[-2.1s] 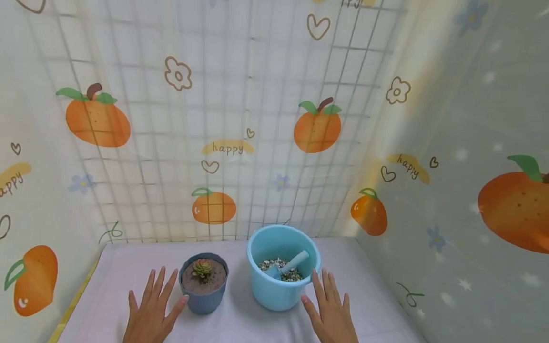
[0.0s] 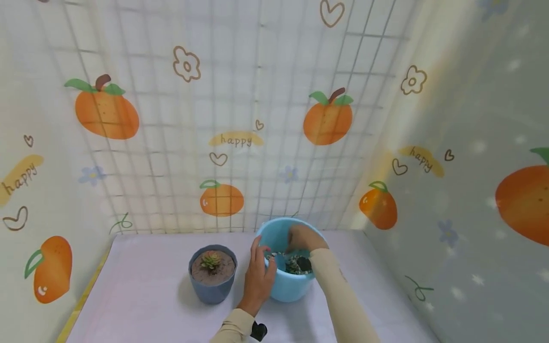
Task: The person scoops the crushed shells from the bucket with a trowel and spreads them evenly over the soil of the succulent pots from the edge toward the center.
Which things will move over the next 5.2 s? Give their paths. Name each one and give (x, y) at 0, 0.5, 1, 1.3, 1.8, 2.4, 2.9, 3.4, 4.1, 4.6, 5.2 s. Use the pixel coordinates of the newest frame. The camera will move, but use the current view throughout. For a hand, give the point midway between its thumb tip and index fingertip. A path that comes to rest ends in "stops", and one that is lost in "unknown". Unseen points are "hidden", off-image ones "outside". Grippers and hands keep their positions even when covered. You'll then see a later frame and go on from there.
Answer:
light blue plastic trowel: (280, 259) (275, 244) (281, 237) (282, 240) (283, 240) (287, 243) (286, 247) stops
right hand: (304, 246) (293, 228) (298, 218) (297, 226) (297, 220) (299, 226) (298, 226) (299, 231) (302, 233) (301, 233) (296, 228)

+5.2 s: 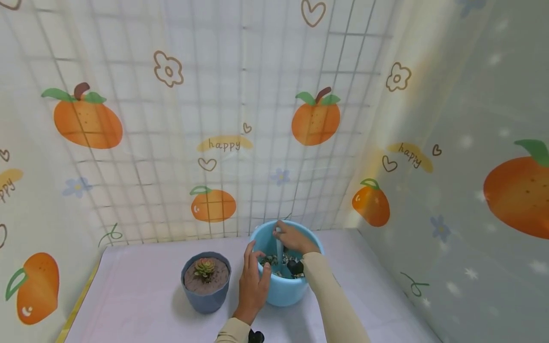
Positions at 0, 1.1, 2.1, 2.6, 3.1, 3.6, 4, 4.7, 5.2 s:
light blue plastic trowel: (280, 252) (280, 247) (283, 238) (268, 225) (235, 236) (231, 242) stops
left hand: (284, 253) (284, 254) (272, 241) (241, 234) (218, 246) (213, 259) (208, 261) stops
right hand: (290, 229) (293, 218) (302, 204) (289, 192) (258, 203) (256, 208) (254, 210) (251, 212) (250, 213)

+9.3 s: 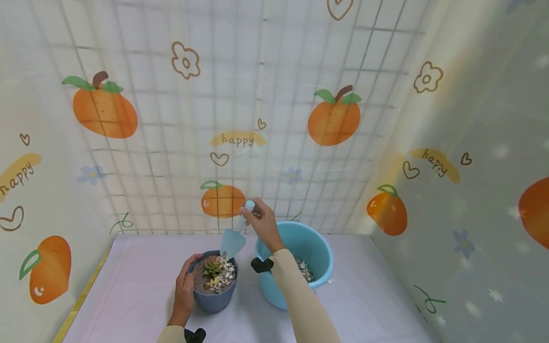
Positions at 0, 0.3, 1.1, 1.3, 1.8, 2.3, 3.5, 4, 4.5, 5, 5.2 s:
light blue plastic trowel: (238, 232) (236, 233) (243, 219) (257, 213) (286, 220) (290, 234) (288, 247) (288, 260) (286, 259) (288, 254) (289, 252)
left hand: (217, 258) (217, 257) (224, 244) (234, 236) (274, 238) (287, 245) stops
right hand: (260, 206) (259, 207) (272, 196) (288, 189) (315, 190) (309, 205) (304, 232) (303, 241) (297, 234) (302, 223) (305, 219)

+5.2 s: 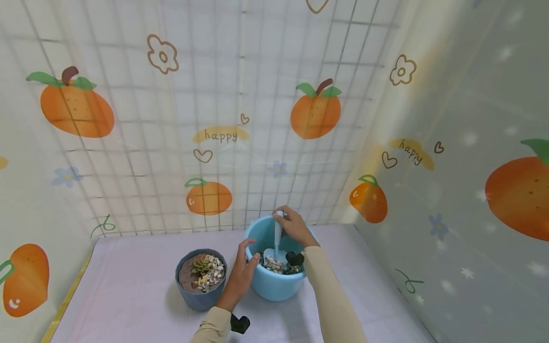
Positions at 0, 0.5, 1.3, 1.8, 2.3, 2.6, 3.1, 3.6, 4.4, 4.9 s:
light blue plastic trowel: (276, 245) (277, 244) (282, 236) (274, 224) (247, 226) (232, 235) (227, 239) (226, 242) stops
left hand: (274, 242) (274, 242) (272, 235) (247, 225) (213, 227) (203, 236) (207, 251) (206, 252) stops
right hand: (291, 212) (292, 211) (301, 203) (296, 191) (269, 192) (258, 198) (253, 205) (249, 207) (244, 210) (243, 211)

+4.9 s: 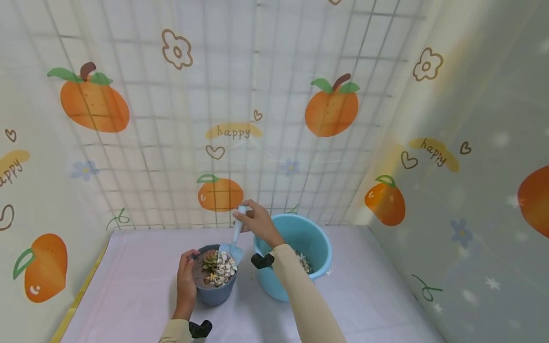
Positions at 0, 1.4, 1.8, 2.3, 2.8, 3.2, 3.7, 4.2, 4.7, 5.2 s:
light blue plastic trowel: (234, 242) (234, 244) (235, 244) (235, 244) (235, 245) (235, 246) (236, 247) (248, 228) (271, 212) (289, 223)
left hand: (215, 251) (215, 255) (214, 254) (215, 250) (215, 254) (216, 255) (216, 256) (219, 245) (242, 230) (271, 234)
right hand: (254, 210) (253, 209) (253, 209) (253, 209) (252, 211) (253, 211) (254, 210) (272, 193) (301, 180) (314, 189)

